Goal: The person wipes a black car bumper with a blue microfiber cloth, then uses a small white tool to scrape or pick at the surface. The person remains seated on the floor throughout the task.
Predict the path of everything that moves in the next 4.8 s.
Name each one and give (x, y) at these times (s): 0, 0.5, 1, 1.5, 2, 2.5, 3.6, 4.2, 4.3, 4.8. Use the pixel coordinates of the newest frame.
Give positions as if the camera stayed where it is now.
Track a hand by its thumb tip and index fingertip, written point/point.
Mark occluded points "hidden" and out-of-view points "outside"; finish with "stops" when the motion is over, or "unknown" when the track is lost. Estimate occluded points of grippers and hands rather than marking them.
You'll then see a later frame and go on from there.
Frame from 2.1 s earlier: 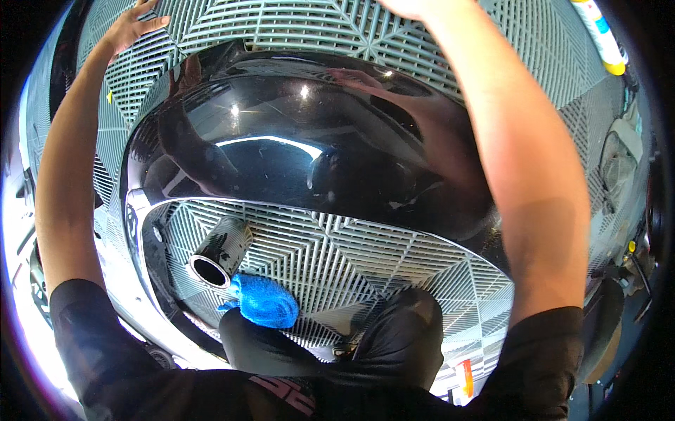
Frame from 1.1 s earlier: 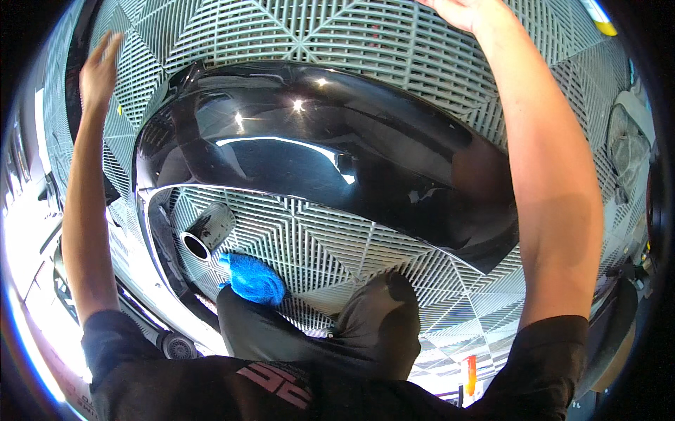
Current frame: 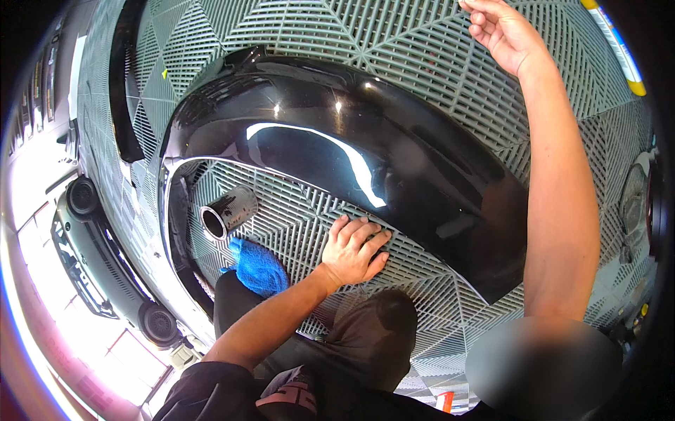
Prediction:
left hand: (386, 255)/(388, 234) (381, 251)/(381, 229) (378, 250)/(378, 228) (368, 250)/(364, 229) (378, 250)/(379, 228) (380, 251)/(382, 230) (357, 260)/(356, 233) (341, 254)/(339, 222) (348, 251)/(345, 221) (345, 246)/(340, 217)
right hand: outside (552, 29)/(547, 24) (614, 140)/(612, 131) (609, 140)/(608, 128) (607, 132)/(605, 127) (609, 136)/(603, 125) (606, 141)/(599, 122) (607, 140)/(607, 128) (607, 140)/(607, 129) (604, 133)/(605, 132)

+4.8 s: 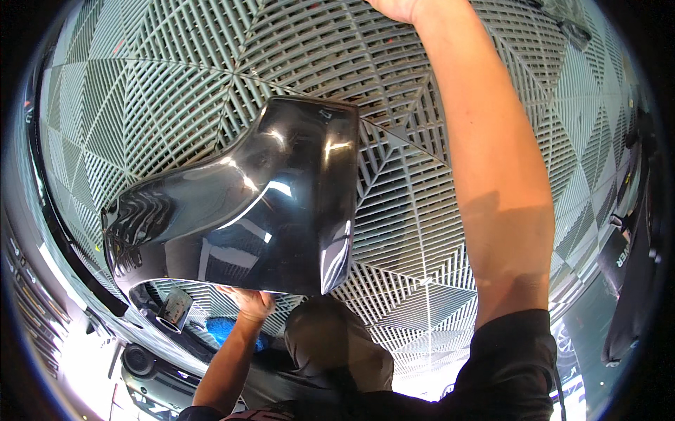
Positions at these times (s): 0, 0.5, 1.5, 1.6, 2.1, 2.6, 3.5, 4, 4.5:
left hand: (263, 281)/(227, 268) (257, 284)/(223, 268) (242, 267)/(213, 251) (245, 270)/(216, 254) (248, 271)/(222, 256) (256, 274)/(232, 258) (260, 286)/(251, 270) (170, 287)/(126, 241) (171, 290)/(138, 230)

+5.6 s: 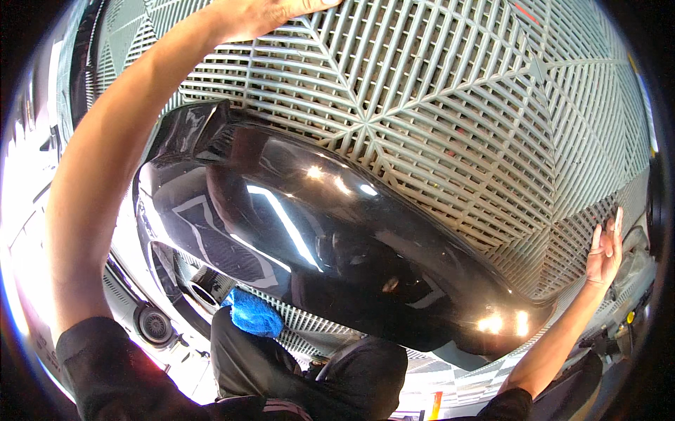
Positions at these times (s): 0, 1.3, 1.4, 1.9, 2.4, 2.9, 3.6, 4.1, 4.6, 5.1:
small white pointed paper tool: (619, 218) (622, 218) (633, 228) (401, 219) (399, 223) (398, 225) (399, 223) (400, 221) (426, 226) outside
right hand: (614, 231)/(617, 208) (620, 233)/(621, 209) (625, 245)/(630, 214) (397, 253)/(445, 180) (390, 251)/(434, 195) (389, 252)/(431, 200) (392, 250)/(434, 200) (392, 247)/(434, 198) (420, 262)/(475, 199) outside

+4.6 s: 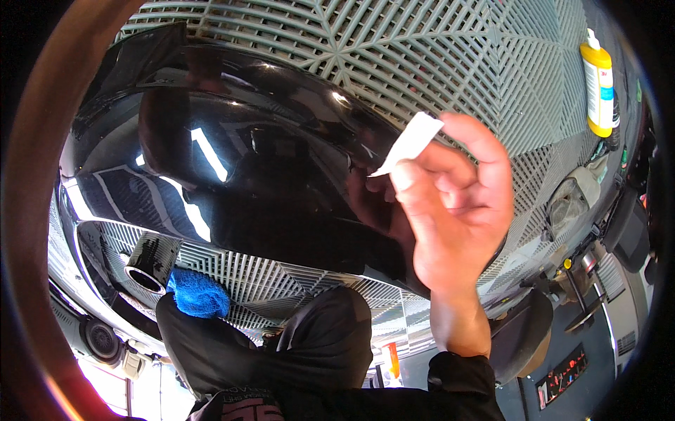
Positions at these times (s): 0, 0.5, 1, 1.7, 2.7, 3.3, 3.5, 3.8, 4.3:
small white pointed paper tool: (411, 142) outside outside outside outside (178, 420) (151, 368) (161, 337) (154, 266)
right hand: (409, 178)/(456, 118) outside/(482, 405) unknown

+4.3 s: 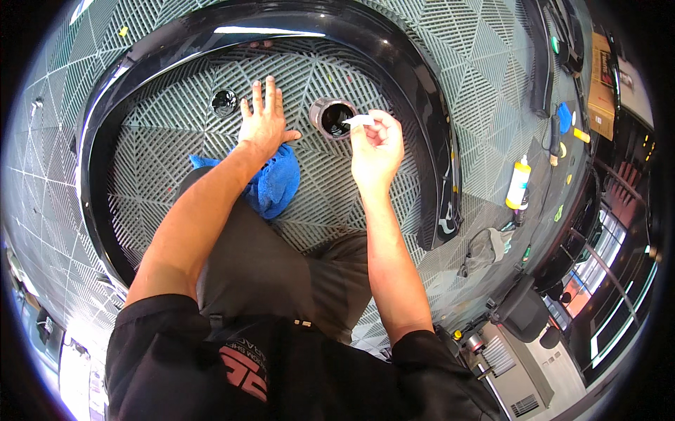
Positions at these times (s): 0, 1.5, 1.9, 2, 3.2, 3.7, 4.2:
small white pointed paper tool: (360, 120) (337, 115) (337, 115) (337, 115) (337, 116) (338, 116) (372, 125)
right hand: (354, 125)/(371, 112) (339, 117)/(344, 114) (340, 119)/(344, 113) (339, 119)/(344, 113) (338, 121)/(343, 115) (338, 120)/(344, 114) (376, 127)/(384, 119)

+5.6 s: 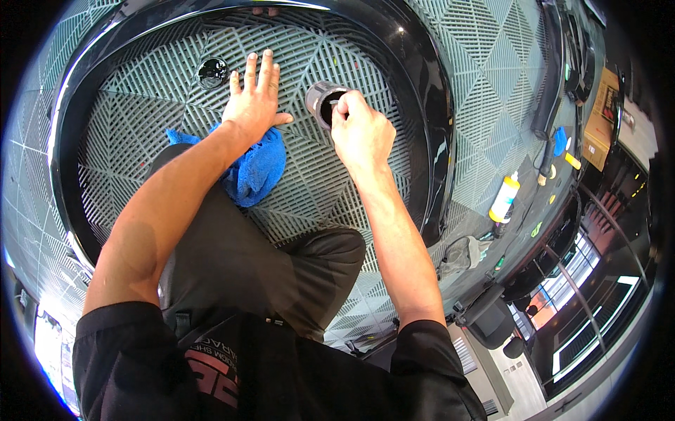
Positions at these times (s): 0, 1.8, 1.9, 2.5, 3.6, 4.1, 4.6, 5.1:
small white pointed paper tool: (336, 103) (362, 123) (357, 124) (388, 143) (491, 197) (467, 167) (457, 163) (456, 164)
right hand: (336, 107)/(344, 108) (359, 127)/(378, 123) (352, 127)/(370, 118) (392, 146)/(394, 134) (491, 204)/(492, 198) (464, 167)/(467, 163) (455, 163)/(455, 158) (453, 164)/(455, 161)

